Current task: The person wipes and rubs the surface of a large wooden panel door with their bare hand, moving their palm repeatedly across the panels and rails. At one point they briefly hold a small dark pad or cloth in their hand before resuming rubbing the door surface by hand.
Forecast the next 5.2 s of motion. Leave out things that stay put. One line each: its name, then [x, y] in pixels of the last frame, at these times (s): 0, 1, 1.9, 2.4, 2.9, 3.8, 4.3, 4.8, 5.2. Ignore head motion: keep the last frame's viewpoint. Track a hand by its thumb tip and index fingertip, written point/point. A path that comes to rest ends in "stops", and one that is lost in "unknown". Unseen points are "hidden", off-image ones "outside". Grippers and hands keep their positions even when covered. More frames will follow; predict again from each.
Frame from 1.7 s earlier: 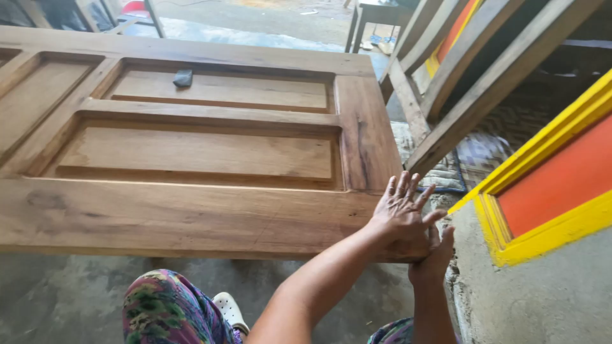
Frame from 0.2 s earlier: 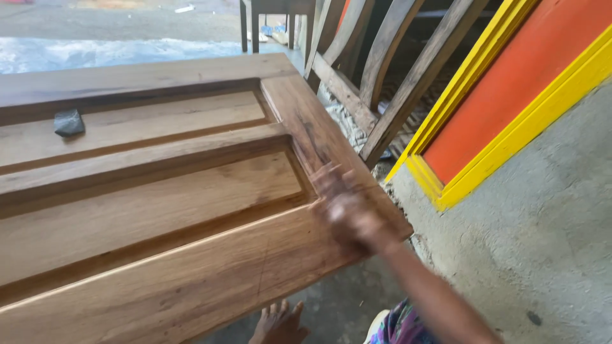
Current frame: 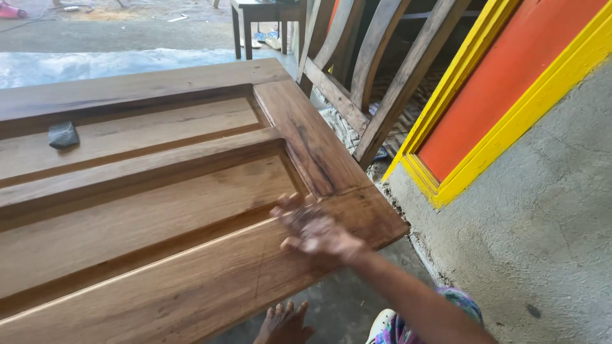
left hand: [312, 331]/[303, 301] [304, 330]/[295, 304] [307, 331]/[298, 304] [314, 331]/[305, 301] [310, 336]/[302, 307] [312, 339]/[304, 313] [310, 339]/[301, 308] [308, 341]/[298, 309] [306, 342]/[296, 312]
right hand: [290, 240]/[282, 205] [290, 222]/[292, 191] [336, 188]/[336, 163] [289, 233]/[287, 201] [256, 263]/[253, 222] [367, 198]/[358, 176] [325, 234]/[322, 207] [292, 285]/[283, 243] [341, 232]/[344, 200]

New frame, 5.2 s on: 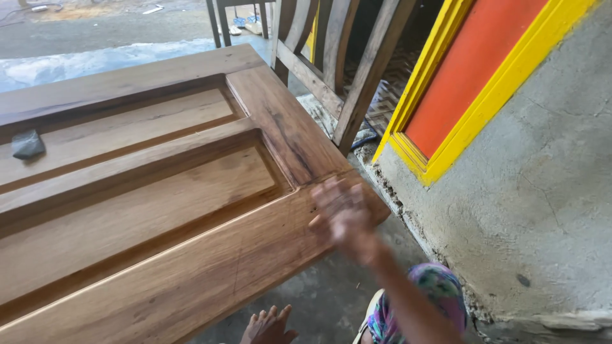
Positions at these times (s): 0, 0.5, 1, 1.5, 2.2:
right hand: [319, 223]/[321, 190] [347, 192]/[356, 165] [353, 183]/[357, 160] [323, 212]/[315, 190] [331, 184]/[328, 159]

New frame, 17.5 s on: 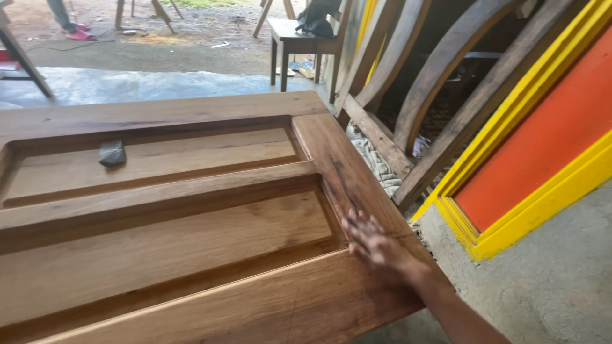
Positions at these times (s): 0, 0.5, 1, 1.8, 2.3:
right hand: [351, 245]/[346, 219] [370, 289]/[366, 250] [372, 229]/[376, 207] [352, 280]/[358, 246] [397, 256]/[400, 232]

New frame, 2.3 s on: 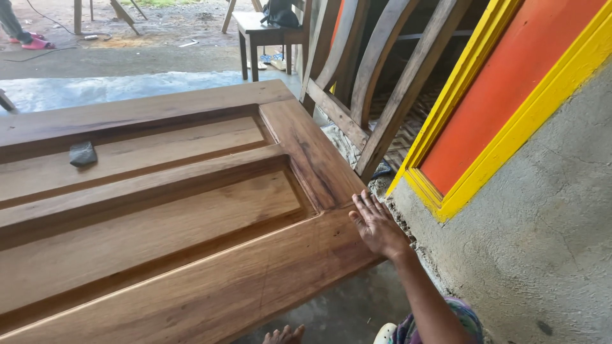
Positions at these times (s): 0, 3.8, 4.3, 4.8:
flat dark sandpaper pad: hidden hidden [353, 212] [346, 228]
right hand: [350, 215]/[353, 195] [324, 235]/[322, 211] [359, 216]/[351, 196] [357, 217]/[350, 198]

